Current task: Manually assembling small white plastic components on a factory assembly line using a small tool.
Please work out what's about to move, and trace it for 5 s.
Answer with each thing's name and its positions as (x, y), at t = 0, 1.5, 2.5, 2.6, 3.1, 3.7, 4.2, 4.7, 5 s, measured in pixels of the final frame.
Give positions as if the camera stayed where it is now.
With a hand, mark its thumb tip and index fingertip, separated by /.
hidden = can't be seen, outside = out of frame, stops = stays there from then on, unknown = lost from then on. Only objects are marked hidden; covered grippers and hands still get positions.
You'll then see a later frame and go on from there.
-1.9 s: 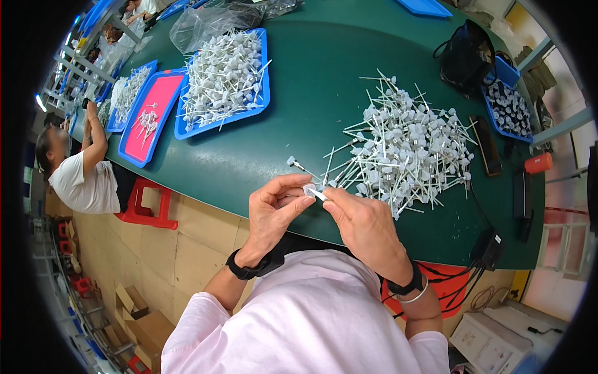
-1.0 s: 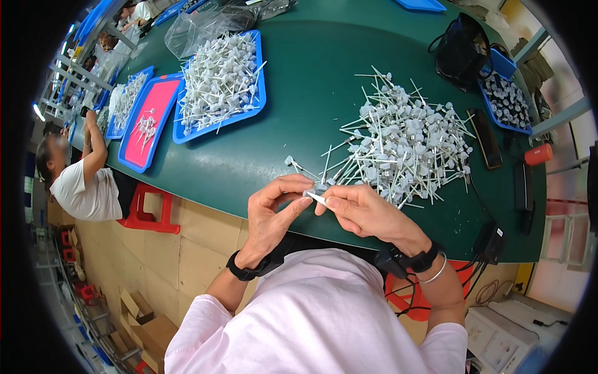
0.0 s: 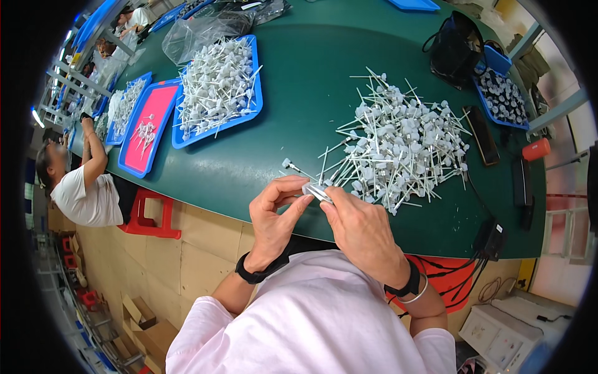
white-tipped metal tweezers: (324, 197) (319, 196) (319, 195) (320, 195) (325, 197) (326, 203) (331, 219) (337, 226) (338, 227)
right hand: (324, 206)/(333, 201) (324, 208)/(329, 196) (325, 206)/(328, 195) (325, 206)/(328, 194) (327, 201)/(322, 201) (329, 198)/(319, 213) (329, 200)/(315, 218) (340, 209)/(324, 223) (339, 211)/(325, 223)

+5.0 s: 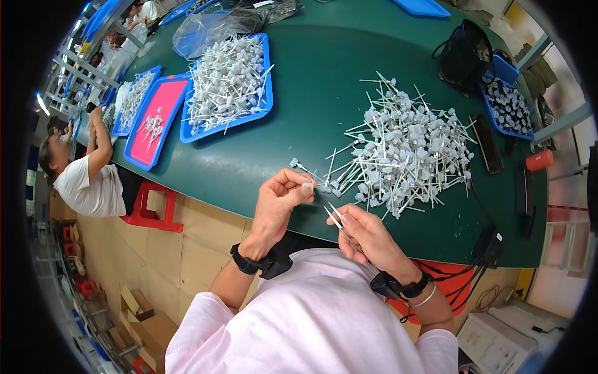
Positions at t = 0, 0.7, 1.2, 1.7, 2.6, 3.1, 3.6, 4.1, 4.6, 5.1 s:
white-tipped metal tweezers: (343, 228) (343, 189) (339, 189) (352, 195) (354, 231) (344, 226) (327, 199) (318, 194) stops
white plastic stem with square head: (307, 187) (315, 181) (314, 182) (296, 172) hidden hidden hidden hidden hidden hidden
left hand: (310, 189)/(307, 184) (313, 182)/(317, 176) (314, 182)/(316, 175) (296, 173)/(296, 168) (253, 171)/(253, 162) (281, 194)/(280, 181) (303, 198)/(297, 187) (312, 196)/(308, 185) (309, 201)/(310, 185) (308, 202)/(310, 188)
right hand: (345, 213)/(330, 224) (342, 200)/(343, 180) (340, 199)/(343, 182) (354, 204)/(354, 187) (351, 237)/(355, 225) (340, 233)/(345, 219) (323, 208)/(326, 191) stops

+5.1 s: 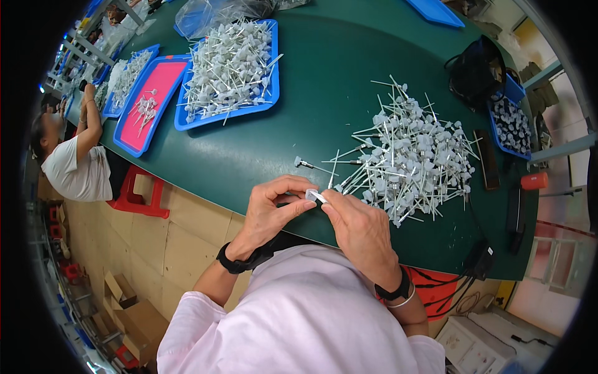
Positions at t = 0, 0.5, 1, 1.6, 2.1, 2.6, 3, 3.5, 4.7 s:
white-tipped metal tweezers: (323, 200) (324, 203) (320, 204) (322, 200) (319, 197) (320, 197) (323, 200) (324, 203) (330, 215)
left hand: (310, 205)/(314, 190) (310, 206)/(314, 190) (306, 204)/(310, 186) (307, 199)/(307, 183) (304, 198)/(305, 181) (306, 199)/(305, 182) (307, 201)/(308, 184) (308, 204)/(309, 187) (303, 192)/(308, 184)
right hand: (327, 209)/(328, 196) (325, 207)/(320, 210) (322, 208)/(322, 212) (318, 208)/(327, 200) (319, 206)/(328, 201) (321, 205)/(326, 198) (325, 203)/(322, 208) (328, 200)/(320, 218) (332, 219)/(328, 224)

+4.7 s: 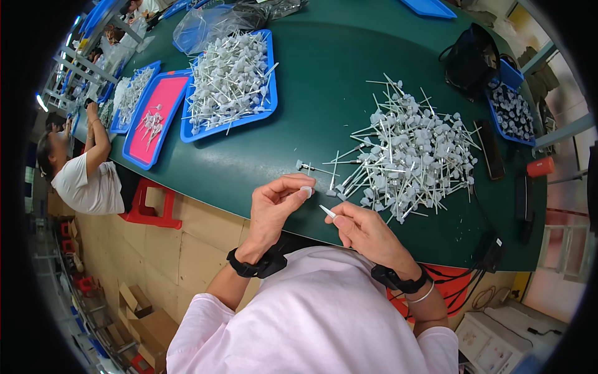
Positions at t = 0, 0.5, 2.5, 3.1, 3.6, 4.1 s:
white-tipped metal tweezers: (333, 215) (329, 218) (349, 213) (330, 206) (325, 205) (323, 206)
white plastic stem with square head: (311, 168) (311, 168) (309, 185) (311, 200) stops
left hand: (305, 194)/(310, 185) (302, 189)/(305, 181) (299, 192)/(300, 181) (308, 213)/(309, 195) (315, 209)/(315, 193) (315, 210)/(313, 195)
right hand: (335, 218)/(332, 223) (330, 222)/(329, 226) (345, 221)/(338, 216) (330, 214)/(331, 200) (329, 215)/(327, 196) (328, 214)/(326, 199)

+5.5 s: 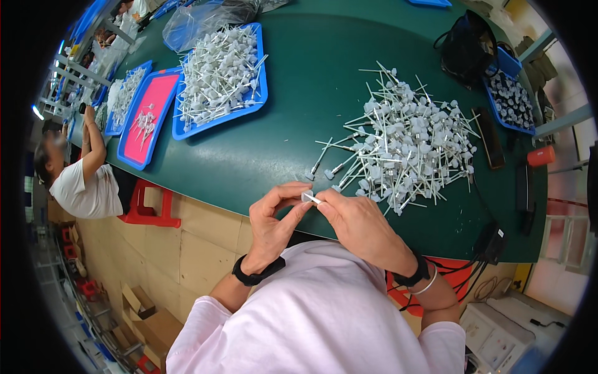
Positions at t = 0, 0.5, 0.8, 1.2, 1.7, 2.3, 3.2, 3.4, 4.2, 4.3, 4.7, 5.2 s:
white-tipped metal tweezers: (318, 201) (320, 201) (318, 199) (316, 198) (317, 199) (323, 203) (331, 210) (330, 212) (330, 213) (330, 213) (331, 213) (335, 215)
white plastic stem with square head: (306, 195) (306, 193) (306, 194) (305, 193) (305, 194) (306, 196) (302, 196) (299, 199) (299, 194) (299, 194) (295, 184) (198, 100)
left hand: (309, 206)/(306, 191) (308, 202)/(303, 189) (310, 203)/(303, 190) (307, 202)/(301, 189) (310, 204)/(303, 190) (308, 205)/(303, 190) (304, 198)/(299, 193) (303, 198)/(298, 195) (298, 195)/(300, 189) (297, 193)/(299, 186) (291, 190)/(293, 177) (197, 105)/(196, 96)
right hand: (321, 206)/(319, 199) (325, 211)/(328, 198) (321, 210)/(327, 199) (320, 211)/(323, 194) (326, 210)/(325, 195) (325, 204)/(319, 215) (334, 213)/(332, 211) (332, 215)/(334, 214) (333, 217)/(329, 215) stops

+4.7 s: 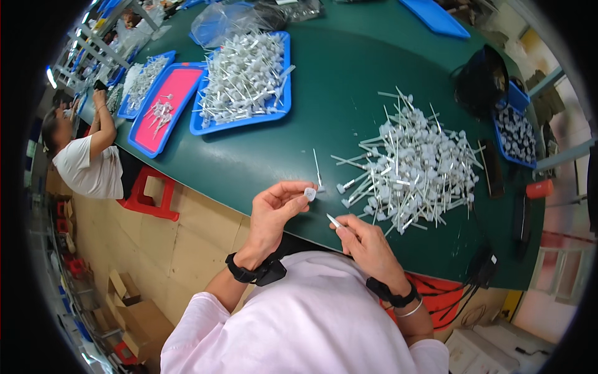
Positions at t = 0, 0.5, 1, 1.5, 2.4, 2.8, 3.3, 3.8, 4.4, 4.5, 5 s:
white-tipped metal tweezers: (338, 225) (341, 227) (356, 213) (356, 214) (339, 213) (340, 212) (340, 210) (341, 215) (335, 211) (339, 214) (336, 208)
white plastic stem with square head: (309, 194) (221, 97) hidden hidden hidden hidden hidden hidden hidden hidden hidden
white plastic stem with square head: (319, 174) (319, 174) (319, 174) (312, 190) (327, 204) (330, 205) (330, 204) (330, 207) (327, 202) stops
left hand: (305, 198)/(308, 186) (219, 103)/(219, 94) (316, 184)/(327, 176) (308, 192)/(310, 182) (326, 214)/(330, 196) (324, 214)/(329, 199) (324, 213)/(328, 198) (324, 215)/(330, 201) (321, 211)/(325, 195) (320, 210)/(322, 194) (321, 208)/(320, 194)
right hand: (341, 228)/(336, 227) (342, 231)/(339, 226) (357, 218)/(351, 215) (356, 219)/(351, 215) (339, 221)/(344, 207) (340, 220)/(346, 209) (341, 219)/(345, 207) (342, 219)/(340, 213) (336, 216)/(334, 216) (338, 219)/(340, 212) (334, 216)/(341, 206)

